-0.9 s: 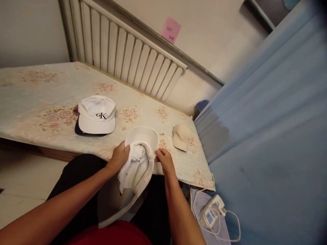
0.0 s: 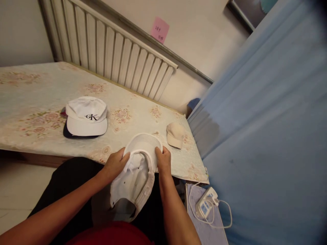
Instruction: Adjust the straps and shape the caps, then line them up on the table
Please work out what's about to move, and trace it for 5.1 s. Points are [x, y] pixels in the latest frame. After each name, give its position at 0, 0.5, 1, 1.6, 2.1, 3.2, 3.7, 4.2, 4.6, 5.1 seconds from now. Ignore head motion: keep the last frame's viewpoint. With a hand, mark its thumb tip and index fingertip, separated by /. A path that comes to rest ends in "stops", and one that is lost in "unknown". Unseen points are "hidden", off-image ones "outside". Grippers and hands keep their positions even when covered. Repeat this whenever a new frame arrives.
white cap with metal buckle: [136, 173] [132, 174] [130, 175] [128, 177] [136, 168] [149, 155] [148, 151] [139, 141] [140, 142] [143, 145]
left hand: [130, 152]/[130, 156] [131, 146]/[133, 146] [132, 147]/[134, 148] [135, 149]/[132, 153] [131, 154]/[126, 159] [117, 179]/[116, 182] [118, 174]/[118, 178] [130, 166]/[131, 167] [131, 168]/[126, 175] [130, 152]/[132, 152]
right hand: [157, 148]/[154, 149] [155, 150]/[152, 154] [151, 153]/[148, 153] [149, 153]/[146, 153] [162, 149]/[161, 147] [173, 150]/[173, 148] [170, 147]/[170, 146] [163, 140]/[165, 137] [129, 167]/[122, 164] [135, 169]/[132, 171]

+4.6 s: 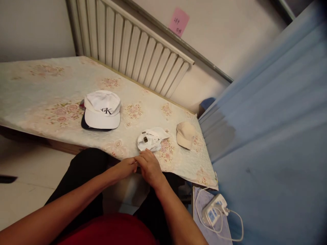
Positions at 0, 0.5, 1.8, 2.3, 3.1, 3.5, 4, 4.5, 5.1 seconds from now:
white cap with metal buckle: [151, 140] [154, 142] [158, 144] [154, 146] stops
left hand: [142, 164]/[136, 170] [141, 148]/[143, 148] [151, 149]/[151, 145] [145, 153]/[145, 148] [141, 156]/[144, 152] [141, 156]/[143, 152] stops
right hand: [140, 163]/[134, 159] [145, 165]/[143, 168] [161, 155]/[160, 155] [158, 149]/[157, 151] [152, 154]/[152, 158] [150, 154]/[151, 159] [148, 155]/[148, 159] stops

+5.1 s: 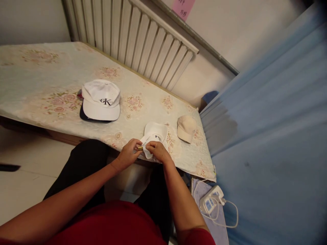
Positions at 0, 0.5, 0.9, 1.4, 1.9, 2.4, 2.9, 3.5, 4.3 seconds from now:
left hand: [140, 150]/[142, 145] [140, 150]/[140, 147] [137, 152]/[140, 149] [137, 153]/[141, 149] [138, 151]/[140, 148] [140, 149]/[140, 146] [139, 146]/[137, 146] [140, 148]/[138, 148] [143, 150]/[146, 151]
right hand: [147, 147]/[147, 151] [146, 148]/[144, 150] [145, 149]/[143, 151] [144, 150]/[143, 152] [147, 150]/[142, 150] [144, 148]/[141, 147] [141, 153]/[141, 150] [147, 157]/[145, 154] [150, 159]/[147, 157]

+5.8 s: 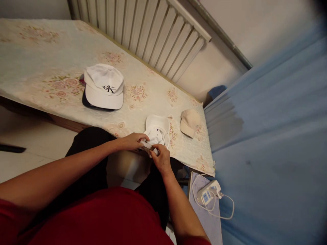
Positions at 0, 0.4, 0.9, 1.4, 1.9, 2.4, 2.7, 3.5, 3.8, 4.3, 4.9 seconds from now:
left hand: [142, 145]/[148, 143] [143, 144]/[142, 145] [140, 145]/[140, 145] [139, 145]/[138, 145] [138, 144]/[137, 145] [139, 146]/[138, 146] [139, 146]/[138, 146] [143, 142]/[141, 144] [142, 145]/[139, 144] stops
right hand: [152, 150]/[151, 147] [150, 151]/[149, 148] [149, 154]/[144, 149] [147, 155]/[145, 151] [146, 154]/[145, 152] [145, 152]/[146, 152] [146, 152]/[148, 151] [146, 153]/[146, 153] [148, 154]/[148, 153] [148, 154]/[147, 152] [149, 153]/[148, 156]

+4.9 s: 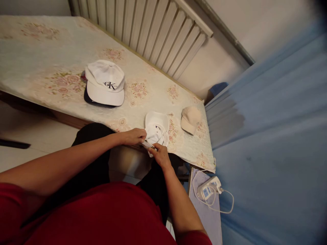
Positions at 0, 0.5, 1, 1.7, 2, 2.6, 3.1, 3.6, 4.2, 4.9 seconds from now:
white cap with metal buckle: [156, 131] [155, 133] [156, 132] [148, 145] [153, 141] [145, 153] [144, 156] stops
left hand: [143, 141]/[141, 142] [144, 143]/[147, 140] [150, 133]/[149, 134] [161, 120]/[159, 122] [159, 131]/[161, 132] [154, 139]/[159, 136] [154, 145]/[157, 143] [153, 146]/[155, 147] stops
right hand: [150, 149]/[149, 151] [152, 149]/[151, 152] [160, 135]/[158, 136] [171, 123]/[168, 124] [158, 135]/[157, 130] [155, 142]/[156, 139] [152, 147]/[154, 143] [153, 149]/[158, 149] [155, 144]/[159, 146] [154, 144]/[156, 147]

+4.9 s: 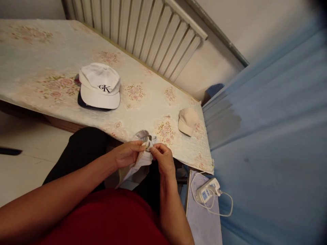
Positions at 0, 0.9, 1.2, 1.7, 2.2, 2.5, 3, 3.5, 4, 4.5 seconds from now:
left hand: [149, 149]/[150, 150] [147, 150]/[149, 151] [148, 152]/[150, 152] [144, 158]/[147, 156] [147, 154]/[144, 156] [146, 156]/[145, 157] [149, 153]/[146, 155] [151, 149]/[148, 151] [148, 147]/[146, 152] [146, 143]/[149, 140]
right hand: [150, 148]/[152, 151] [146, 151]/[151, 141] [145, 155]/[150, 147] [142, 158]/[148, 154] [144, 154]/[149, 151] [147, 150]/[151, 149] [150, 145]/[153, 149] [154, 145]/[153, 146] [164, 145]/[163, 144] [162, 147]/[160, 148]

